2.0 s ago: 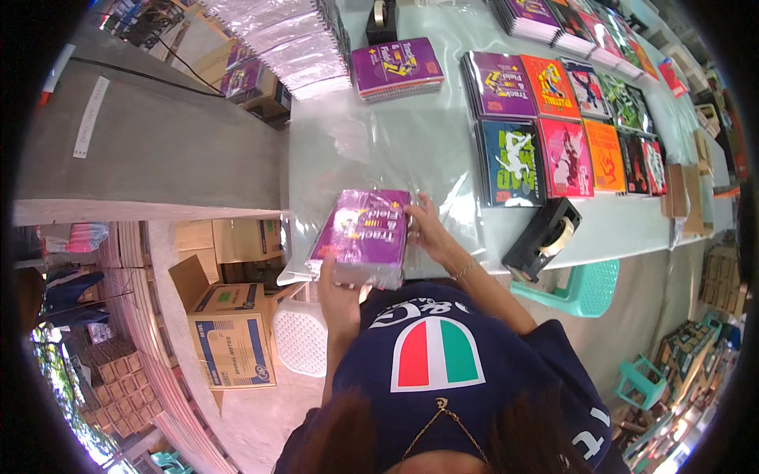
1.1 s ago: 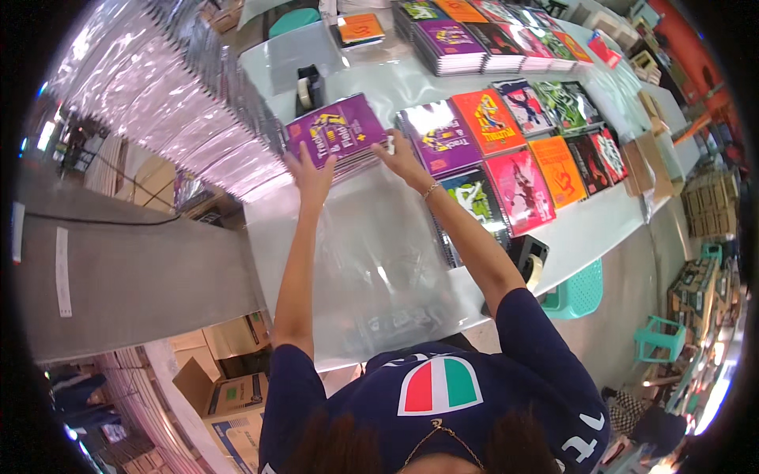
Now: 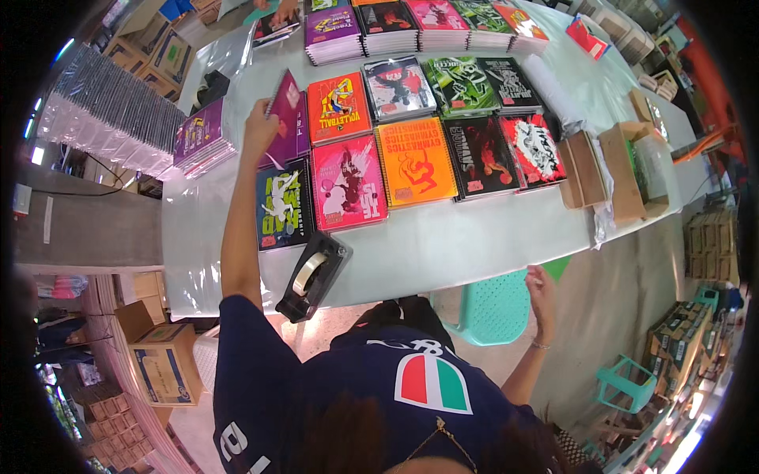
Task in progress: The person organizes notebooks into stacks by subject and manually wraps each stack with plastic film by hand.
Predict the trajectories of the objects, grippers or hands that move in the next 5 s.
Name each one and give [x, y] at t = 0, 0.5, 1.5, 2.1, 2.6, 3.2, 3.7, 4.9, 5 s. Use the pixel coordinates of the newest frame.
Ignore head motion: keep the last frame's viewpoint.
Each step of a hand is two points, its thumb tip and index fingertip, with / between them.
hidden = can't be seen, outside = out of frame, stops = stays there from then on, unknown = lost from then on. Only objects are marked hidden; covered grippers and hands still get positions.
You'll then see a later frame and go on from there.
purple Track & Field notebook: [285, 118] [430, 226] [432, 205] hidden hidden hidden hidden hidden hidden
navy and white karate notebook: [398, 89] [398, 89] [493, 146] [467, 217] [467, 217] hidden hidden hidden hidden
orange-red volleyball notebook: [338, 108] [338, 108] [367, 145] [432, 246] [432, 246] hidden hidden hidden hidden
black jiu-jitsu notebook: [510, 83] [510, 83] [510, 83] [510, 89] [549, 75] [474, 219] [474, 219] hidden hidden
green soccer notebook: [459, 84] [459, 84] [459, 84] [459, 84] [469, 92] [437, 249] [432, 258] hidden hidden
red and white baseball notebook: [534, 149] [534, 149] [534, 149] [534, 149] [534, 149] [534, 149] [566, 150] [473, 235] [473, 235]
black basketball notebook: [480, 155] [480, 155] [480, 155] [480, 155] [480, 155] [480, 155] [471, 163] [416, 261] [416, 261]
orange gymnastics notebook: [415, 161] [415, 161] [415, 161] [415, 161] [415, 161] [415, 161] [415, 161] [475, 116] [509, 109]
left hand: [274, 113]/[268, 98] [396, 226]/[385, 205] [321, 162]/[297, 151] [458, 141]/[469, 142] [476, 71]/[482, 68] [444, 215]/[419, 178] [490, 168]/[509, 152] [382, 169]/[343, 146] [378, 170]/[347, 144]
right hand: [528, 277]/[529, 268] [498, 168]/[495, 161] [525, 146]/[539, 122] [524, 100]/[537, 93] [562, 92]/[575, 87] [541, 184]/[551, 174] [579, 164]/[591, 159] [483, 93]/[501, 77] [529, 96]/[549, 80]

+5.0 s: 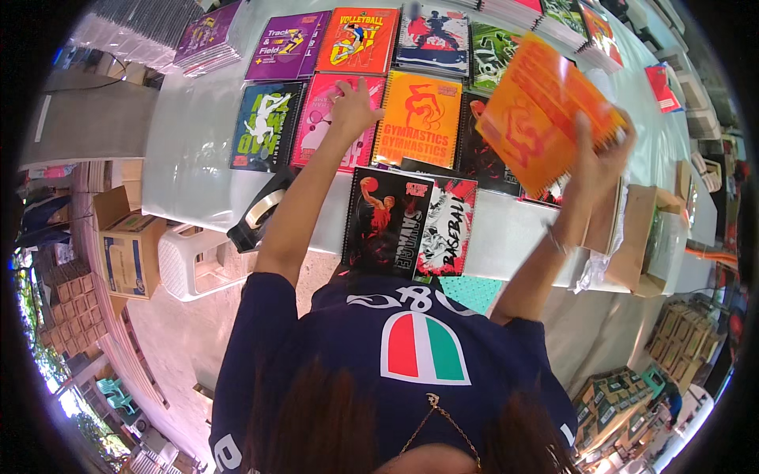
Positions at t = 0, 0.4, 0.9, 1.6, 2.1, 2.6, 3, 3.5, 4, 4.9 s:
red and white baseball notebook: [449, 226] [449, 226] [464, 216] hidden hidden hidden hidden hidden hidden hidden
black basketball notebook: [388, 223] [388, 223] [345, 194] hidden hidden hidden hidden hidden hidden hidden
orange gymnastics notebook: [548, 115] [404, 226] [404, 226] hidden hidden hidden hidden hidden hidden hidden
pink tennis notebook: [339, 122] [371, 90] [408, 219] [422, 220] [442, 236] [442, 236] [396, 260] hidden hidden hidden
dark blue badminton notebook: [267, 126] [267, 126] [267, 126] [249, 119] [374, 180] [445, 196] [418, 220] hidden hidden hidden
dark blue badminton notebook: hidden hidden hidden hidden [242, 127] [242, 127] [242, 127] [242, 127] [264, 129] [269, 130]
stack of assorted spiral notebooks: hidden hidden hidden hidden hidden hidden hidden [492, 275] [298, 275] [175, 160]
left hand: [382, 114]/[359, 77] [331, 89]/[334, 55] [376, 221]/[346, 189] [272, 135]/[264, 102] [300, 141]/[321, 97] [386, 194]/[365, 175] [405, 221]/[402, 195] [342, 211]/[342, 129] [228, 111]/[260, 110] [152, 187]/[148, 149]
right hand: [580, 111]/[612, 106] [484, 209]/[504, 184] [454, 214]/[473, 202] [446, 224]/[467, 204] [500, 223]/[486, 209] [479, 207]/[472, 200] [448, 224]/[450, 211] [473, 268]/[471, 236] [283, 266]/[311, 233] [196, 184]/[210, 157]

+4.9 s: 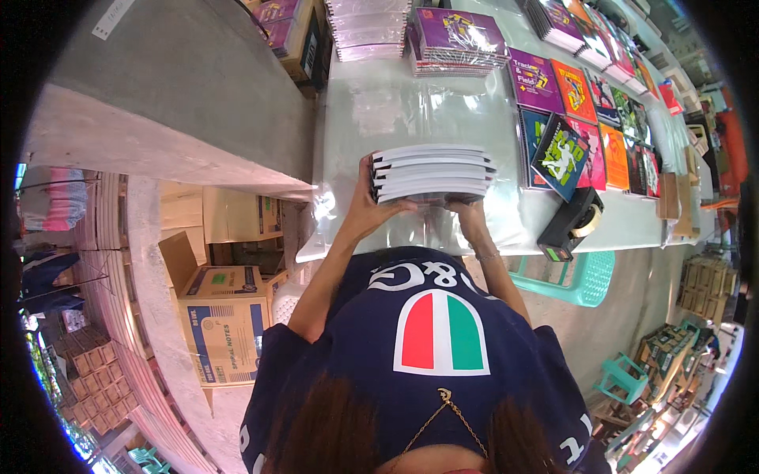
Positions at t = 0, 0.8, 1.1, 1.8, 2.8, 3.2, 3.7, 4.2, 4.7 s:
stack of assorted spiral notebooks: [432, 174] [432, 182] [431, 179] [427, 158] stops
left hand: [417, 209]/[383, 153] [397, 207]/[380, 163] [397, 205]/[379, 164] [403, 163]/[387, 144] [354, 157]/[333, 151] [341, 181]/[325, 168] [316, 186]/[308, 183] [390, 227]/[411, 243] [342, 216]/[345, 222]
right hand: [448, 208]/[454, 176] [454, 211]/[450, 198] [449, 205]/[447, 202] [458, 173]/[454, 151] [483, 178]/[498, 168] [493, 196]/[505, 186] [497, 210]/[515, 199] [514, 210]/[511, 203] [519, 218]/[518, 214]

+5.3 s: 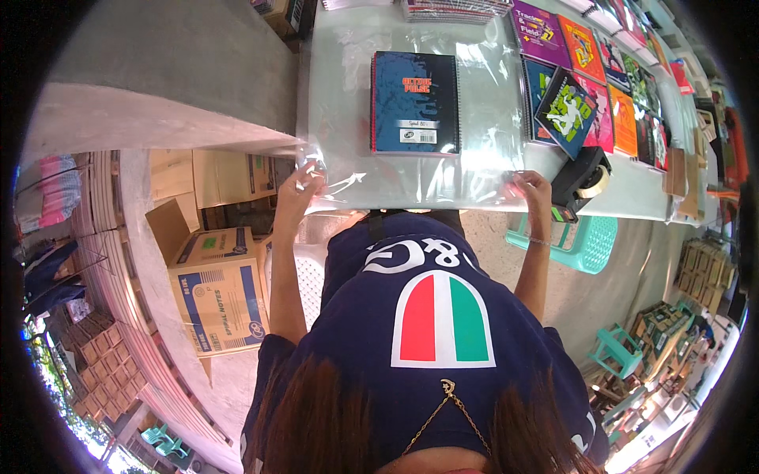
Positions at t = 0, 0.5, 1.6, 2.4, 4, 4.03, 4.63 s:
clear plastic film sheet: [413, 116] [414, 116] [414, 101] stops
left hand: [319, 175]/[317, 170] [322, 95]/[321, 92] [397, 84]/[393, 91] [401, 98]/[398, 105] [423, 142]/[422, 77] [423, 143]/[422, 78] [420, 138]/[418, 69]
right hand: [516, 173]/[516, 173] [499, 111]/[505, 107] [441, 94]/[443, 105] [398, 112]/[397, 105] [427, 95]/[427, 101] [426, 97]/[425, 102] [431, 113]/[420, 94]

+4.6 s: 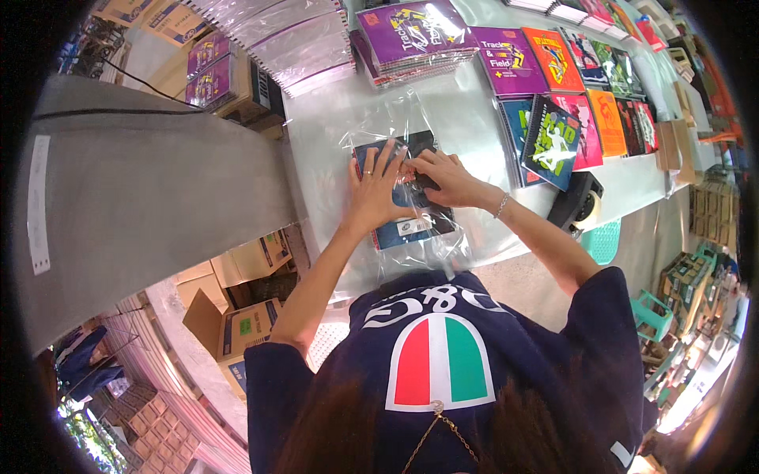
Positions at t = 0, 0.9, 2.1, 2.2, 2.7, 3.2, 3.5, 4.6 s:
stack of assorted spiral notebooks: [404, 191] [404, 191] [404, 191] [404, 191] [403, 185] [423, 210] [411, 195] [417, 234]
clear plastic film sheet: [404, 187] [399, 184] [405, 188] [405, 186] [404, 182] [423, 205] [411, 191] [415, 228]
left hand: [418, 216]/[401, 149] [387, 194]/[380, 167] [395, 200]/[387, 169] [394, 199]/[386, 169] [376, 179]/[354, 166] [396, 213]/[347, 172] [384, 229]/[346, 183] [391, 250]/[393, 224]
right hand: [423, 191]/[408, 174] [572, 239]/[565, 239] [394, 185]/[400, 180] [390, 186]/[398, 181] [413, 160]/[429, 146] [456, 191]/[464, 146] [446, 212]/[458, 155] [474, 218]/[468, 202]

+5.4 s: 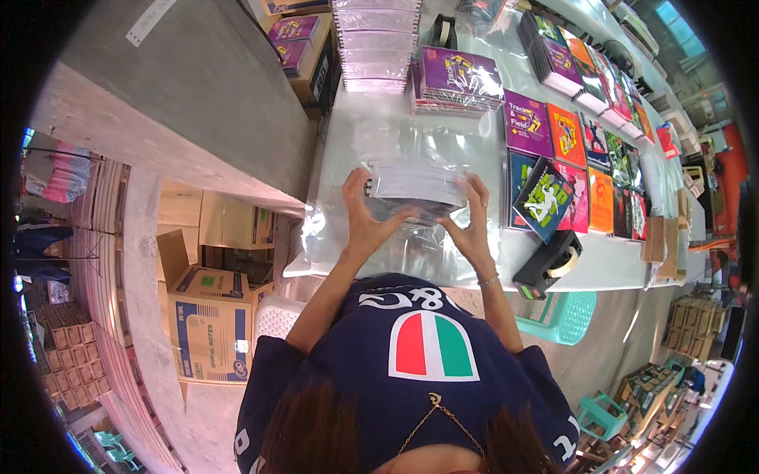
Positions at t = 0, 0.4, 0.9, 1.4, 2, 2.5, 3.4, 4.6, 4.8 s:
clear plastic film sheet: [415, 190] [415, 191] [417, 192] [414, 185] [418, 183] [423, 187] [418, 200] [425, 200] [427, 199]
left hand: [413, 216]/[364, 171] [413, 217]/[377, 175] [400, 206]/[400, 187] [402, 190]/[397, 180] [405, 175]/[408, 163] [405, 172]/[415, 162] [405, 201]/[427, 180] [404, 199]/[429, 190] [403, 200]/[429, 190]
right hand: [436, 220]/[463, 179] [437, 219]/[452, 186] [440, 212]/[441, 187] [440, 194]/[440, 174] [441, 182]/[431, 165] [443, 184]/[436, 169] [461, 217]/[465, 201] [499, 279]/[493, 281] [442, 224]/[436, 232]

